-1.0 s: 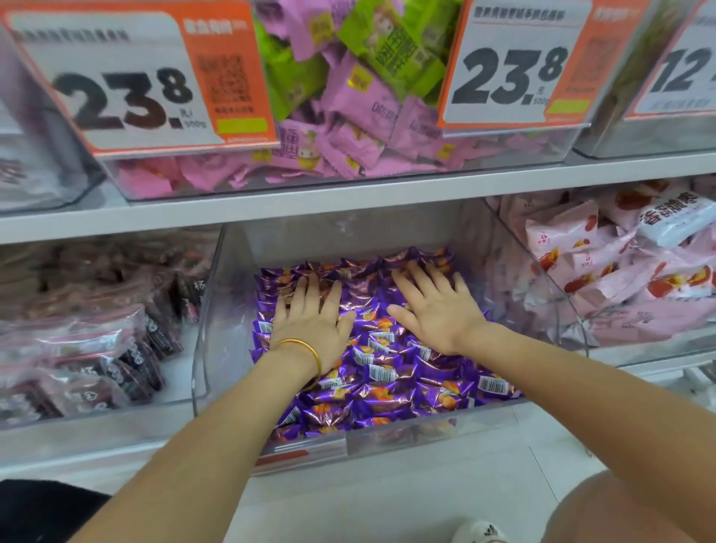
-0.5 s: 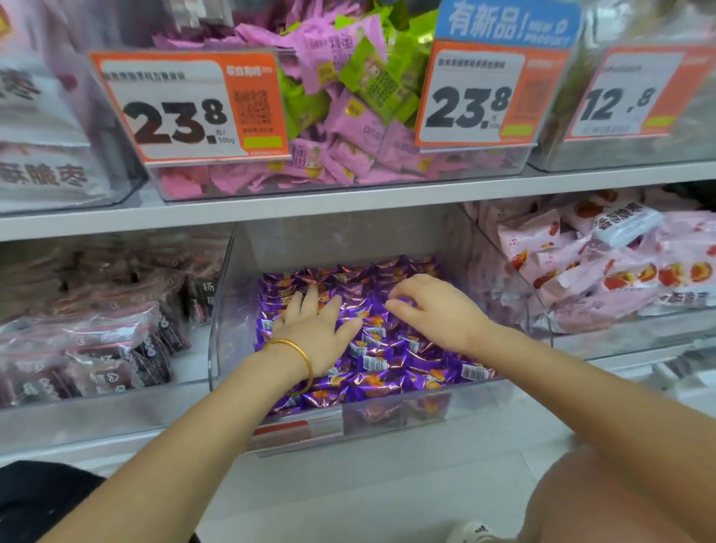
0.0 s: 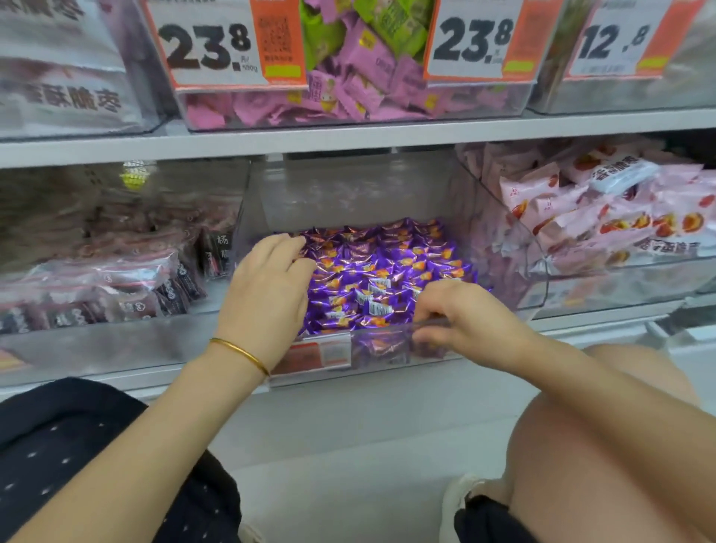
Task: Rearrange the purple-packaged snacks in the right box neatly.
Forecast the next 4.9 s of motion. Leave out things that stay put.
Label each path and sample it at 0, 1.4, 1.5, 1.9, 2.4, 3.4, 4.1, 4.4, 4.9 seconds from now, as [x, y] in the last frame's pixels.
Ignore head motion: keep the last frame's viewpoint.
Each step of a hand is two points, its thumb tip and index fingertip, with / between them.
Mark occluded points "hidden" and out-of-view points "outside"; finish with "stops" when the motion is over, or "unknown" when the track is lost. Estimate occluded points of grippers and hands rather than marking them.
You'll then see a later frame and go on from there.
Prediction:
clear plastic bin of purple snacks: [375, 278] [366, 253] stops
left hand: [294, 285]/[298, 277] [313, 276]/[303, 290] [320, 281]/[298, 292] [327, 283]/[320, 297] [335, 252]/[324, 254] [437, 257]/[437, 241] [426, 254]/[411, 223] [414, 237]/[400, 214] [364, 226]/[354, 207]
right hand: [408, 336]/[420, 332] [368, 250]/[385, 271] [338, 262]/[343, 278] [342, 283]/[336, 296] [410, 213]/[390, 214] [458, 196]/[439, 194] [450, 192]/[434, 201] [441, 189]/[430, 193] [439, 187]/[426, 198]

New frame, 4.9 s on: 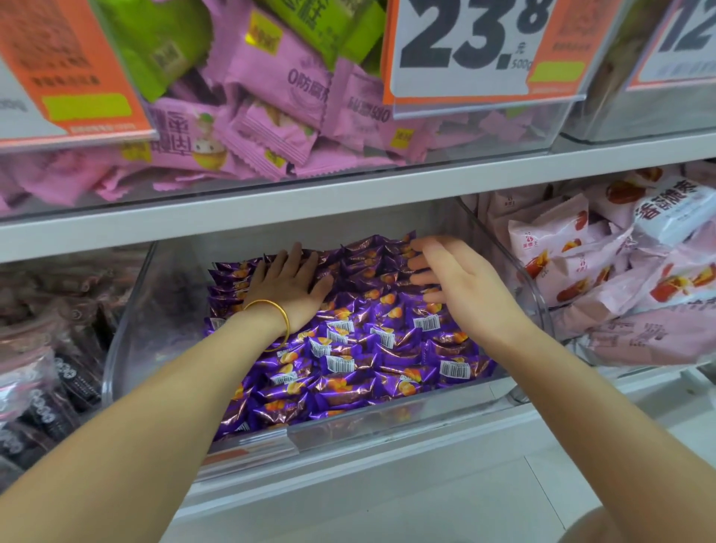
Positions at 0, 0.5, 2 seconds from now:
left hand: [330, 274]/[317, 245] [393, 339]/[395, 292] [239, 457]/[244, 404]
right hand: [423, 238]/[406, 251] [439, 233]/[421, 245] [270, 372]/[273, 344]

